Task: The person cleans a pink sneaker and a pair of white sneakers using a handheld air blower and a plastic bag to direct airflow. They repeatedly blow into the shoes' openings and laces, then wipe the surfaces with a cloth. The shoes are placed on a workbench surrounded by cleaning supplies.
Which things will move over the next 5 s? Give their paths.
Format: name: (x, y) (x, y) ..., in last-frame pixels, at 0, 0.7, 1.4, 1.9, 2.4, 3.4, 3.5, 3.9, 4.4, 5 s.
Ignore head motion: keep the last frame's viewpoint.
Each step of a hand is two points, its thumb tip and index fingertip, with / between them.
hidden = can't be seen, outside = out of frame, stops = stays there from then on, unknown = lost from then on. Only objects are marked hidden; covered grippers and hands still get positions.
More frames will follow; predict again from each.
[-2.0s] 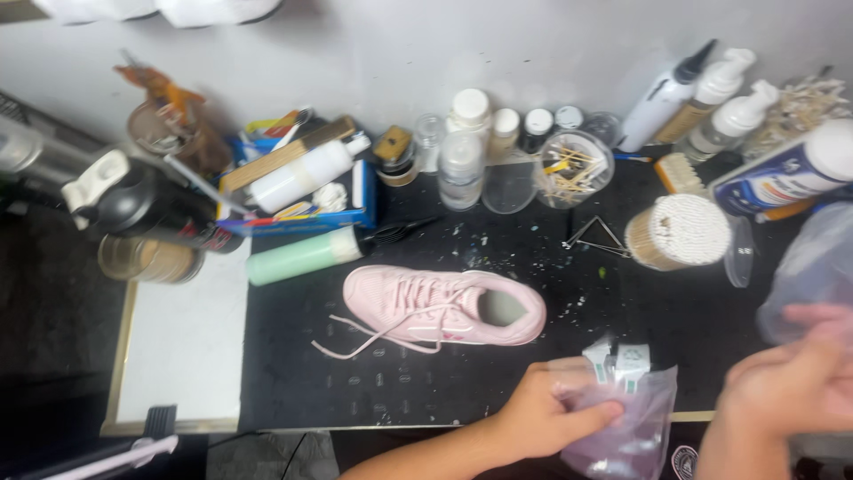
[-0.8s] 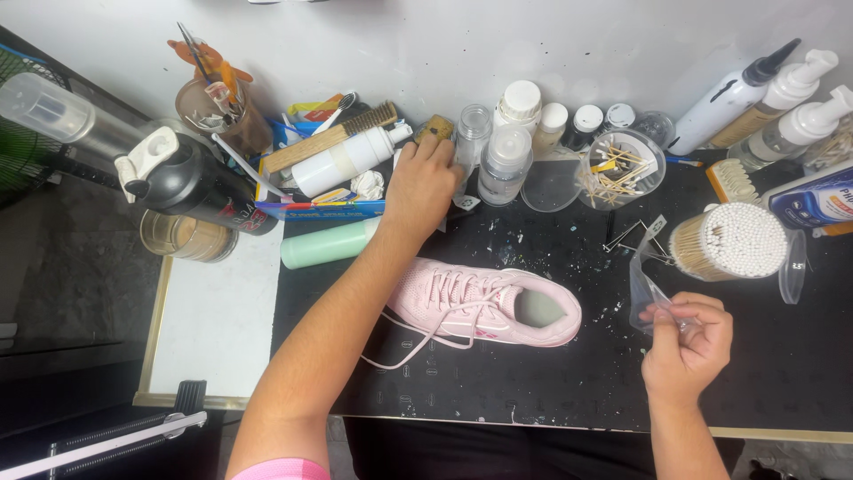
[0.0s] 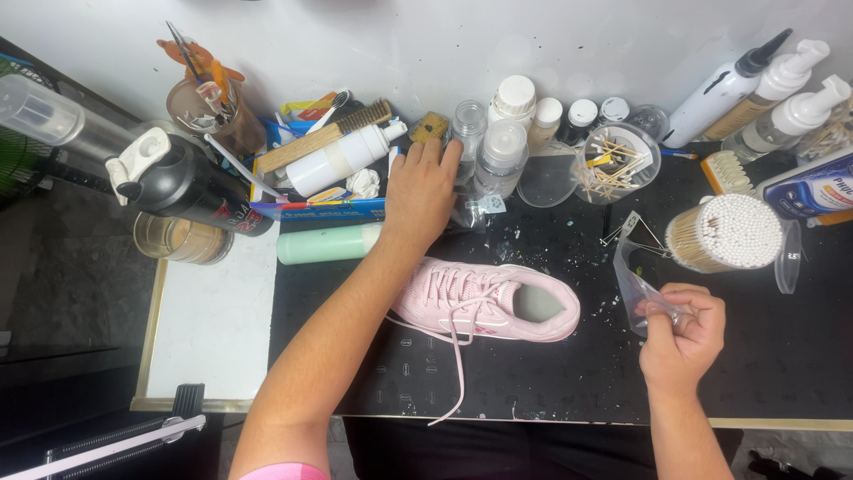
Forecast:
mint green hand air pump: (333, 243) (333, 243) (333, 243) (333, 243) (333, 243) (342, 234) (345, 234) (419, 374) (519, 450) (526, 450)
flat clear plastic air bag: (472, 207) (470, 214) (474, 208) (446, 198) stops
clear inflatable plastic shoe insert: (640, 283) (555, 256) (532, 243) (565, 236) (430, 363) (335, 327) (337, 328) (344, 327) (532, 295) (541, 296)
left hand: (445, 192)/(452, 156) (452, 216)/(452, 200) (454, 207)/(455, 197) (396, 214)/(396, 200) (442, 438)/(420, 352) (334, 358)/(307, 315) (332, 357)/(309, 317) (289, 336)/(278, 316) (482, 309)/(478, 268) (495, 304)/(494, 291)
right hand: (654, 303)/(672, 300) (500, 198)/(538, 148) (475, 185)/(524, 133) (532, 180)/(578, 139) (424, 292)/(453, 279) (435, 242)/(441, 227) (433, 240)/(437, 224) (470, 278)/(450, 269) (504, 365)/(490, 329) (520, 353)/(519, 311)

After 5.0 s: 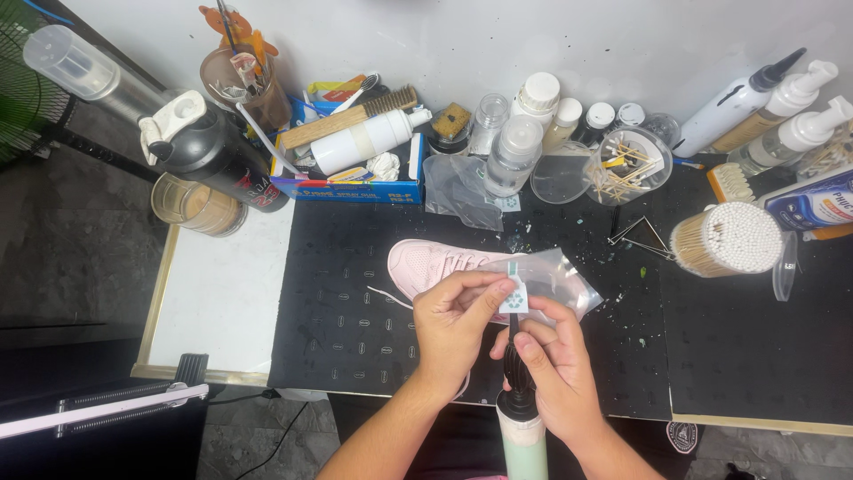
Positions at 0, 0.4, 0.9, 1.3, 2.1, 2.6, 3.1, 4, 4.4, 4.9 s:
pink sneaker: (473, 273) (473, 273) (473, 273) (473, 273) (473, 273) (473, 273) (474, 281) (435, 271) stops
mint green hand air pump: (521, 435) (519, 427) (520, 421) (530, 419) (535, 429) (548, 427) (614, 417) (576, 351) (532, 351) (524, 342)
clear inflatable plastic shoe insert: (548, 284) (540, 280) (545, 287) (554, 300) (572, 324) (578, 327) (712, 312) (772, 295) (793, 281) (708, 278)
left hand: (504, 288)/(503, 276) (505, 288)/(503, 281) (516, 329)/(509, 304) (532, 344)/(511, 316) (537, 367)/(512, 316) (547, 370)/(531, 327) (480, 319)/(491, 241) (514, 384)/(521, 319) (475, 383)/(483, 316) (482, 383)/(484, 317)
right hand: (524, 338)/(524, 299) (521, 333)/(516, 303) (529, 342)/(526, 322) (555, 329)/(546, 311) (553, 352)/(544, 348) (554, 359)/(540, 339) (658, 309)/(651, 344) (671, 288)/(652, 324) (689, 272)/(660, 309) (642, 274)/(619, 305)

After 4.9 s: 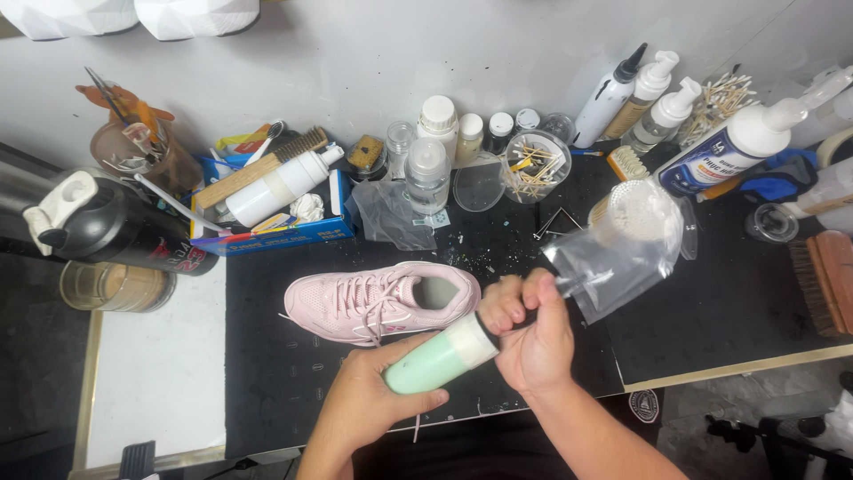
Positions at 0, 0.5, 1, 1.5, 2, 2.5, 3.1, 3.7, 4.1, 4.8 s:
mint green hand air pump: (446, 355) (435, 351) (437, 354) (431, 348) (454, 357) (459, 366) (520, 361) (577, 275) (533, 278) (533, 278)
clear inflatable plastic shoe insert: (613, 261) (604, 252) (569, 259) (564, 262) (541, 250) (544, 256) (700, 239) (665, 239) (566, 235) (435, 289)
left hand: (439, 402)/(433, 336) (430, 402)/(422, 337) (433, 398)/(428, 344) (432, 391)/(425, 337) (489, 372)/(463, 329) (490, 375)/(459, 341) (552, 340)/(526, 298) (588, 276)/(561, 222) (437, 293)/(410, 281) (404, 282)/(385, 290)
right hand: (559, 269)/(547, 301) (535, 267)/(521, 299) (527, 271)/(511, 299) (530, 266)/(510, 293) (505, 316)/(486, 270) (549, 267)/(532, 242) (708, 271)/(681, 233) (648, 272)/(665, 245) (577, 270)/(595, 242) (449, 312)/(435, 265)

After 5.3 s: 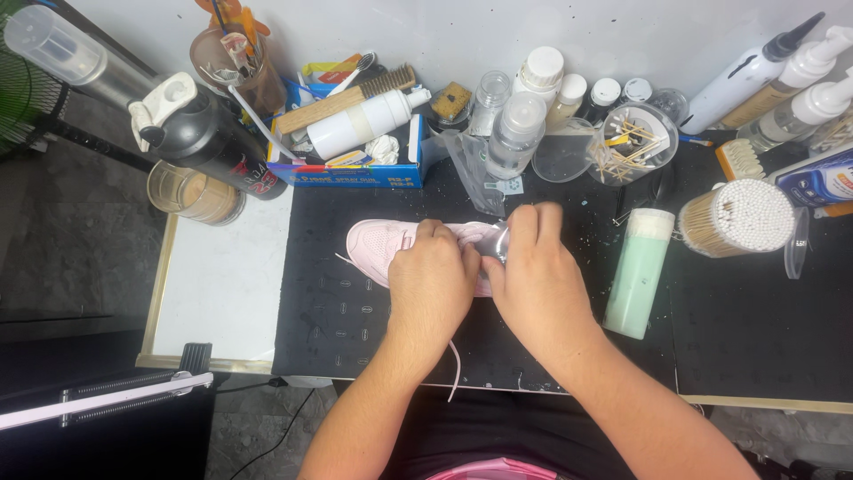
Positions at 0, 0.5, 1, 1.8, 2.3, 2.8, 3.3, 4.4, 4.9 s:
left hand: (468, 250)/(446, 247) (470, 256)/(450, 256) (448, 318)/(421, 235) (455, 309)/(425, 242) (452, 307)/(423, 239) (419, 297)/(413, 240) (419, 294)/(423, 277) (476, 360)/(475, 341) (500, 261)/(496, 244)
right hand: (488, 265)/(514, 230) (487, 257)/(489, 241) (450, 270)/(466, 233) (450, 273)/(434, 254) (445, 280)/(426, 252) (501, 297)/(496, 247) (490, 294)/(486, 251) (500, 270)/(493, 263) (516, 286)/(511, 255)

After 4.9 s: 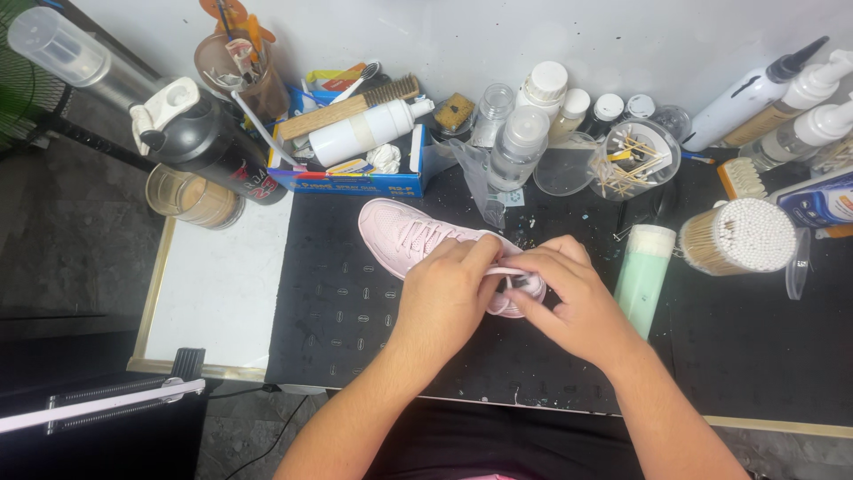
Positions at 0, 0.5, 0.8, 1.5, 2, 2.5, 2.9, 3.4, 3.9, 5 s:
pink sneaker: (450, 253) (451, 255) (450, 255) (454, 255) (451, 257) (451, 257) (450, 258) (451, 258) (453, 258) (431, 288)
left hand: (499, 273)/(496, 256) (482, 281)/(494, 264) (501, 287)/(503, 277) (491, 304)/(498, 281) (493, 339)/(498, 292) (465, 283)/(466, 264) (488, 271)/(466, 247) (482, 248)/(462, 226) (476, 246)/(453, 241) (449, 285)/(427, 291)
right hand: (514, 299)/(510, 267) (534, 266)/(531, 241) (543, 277)/(531, 262) (514, 277)/(510, 261) (513, 271)/(507, 256) (491, 292)/(490, 277) (506, 297)/(492, 291) (497, 320)/(500, 303) (485, 309)/(490, 278) (473, 345)/(470, 309)

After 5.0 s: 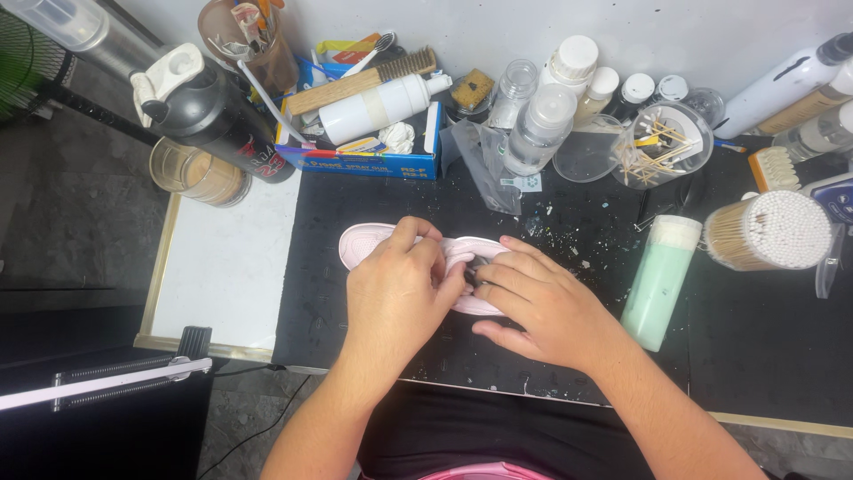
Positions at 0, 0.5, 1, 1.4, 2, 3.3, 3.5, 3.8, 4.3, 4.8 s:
pink sneaker: (441, 271) (443, 265) (435, 267) (430, 270) (443, 270) outside outside outside outside outside
left hand: (460, 268)/(437, 274) (464, 265)/(445, 265) (390, 224)/(402, 227) (393, 228)/(403, 230) (366, 228)/(363, 214) (427, 244)/(428, 237) (429, 246)/(428, 239) (428, 249)/(429, 242) (377, 57)/(329, 14) outside
right hand: (483, 330)/(482, 293) (535, 271)/(529, 252) (443, 331)/(413, 249) (437, 330)/(407, 241) (514, 326)/(511, 277) outside outside outside (540, 47)/outside (548, 263)/(560, 220)

